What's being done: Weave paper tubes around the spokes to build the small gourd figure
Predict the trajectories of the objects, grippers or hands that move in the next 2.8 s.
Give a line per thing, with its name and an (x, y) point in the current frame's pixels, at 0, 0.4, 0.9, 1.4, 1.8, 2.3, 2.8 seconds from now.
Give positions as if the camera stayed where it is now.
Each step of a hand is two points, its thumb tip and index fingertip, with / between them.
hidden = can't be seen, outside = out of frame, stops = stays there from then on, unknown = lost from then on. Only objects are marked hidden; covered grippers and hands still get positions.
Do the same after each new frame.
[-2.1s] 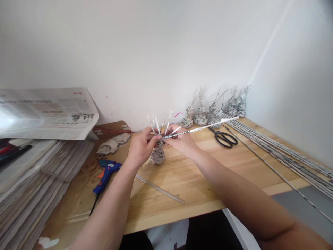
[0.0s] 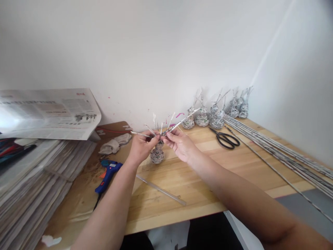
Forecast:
left hand: (160, 136)/(161, 136) (160, 137)/(160, 137) (160, 138)/(160, 138) (161, 141)/(160, 133) (161, 138)/(159, 139) (157, 135)/(156, 133) (157, 135)/(153, 135)
right hand: (165, 133)/(169, 133) (166, 131)/(168, 133) (162, 138)/(164, 135) (162, 136)/(165, 137) (161, 137)/(165, 138) (159, 139)/(163, 139) (159, 140)/(162, 140)

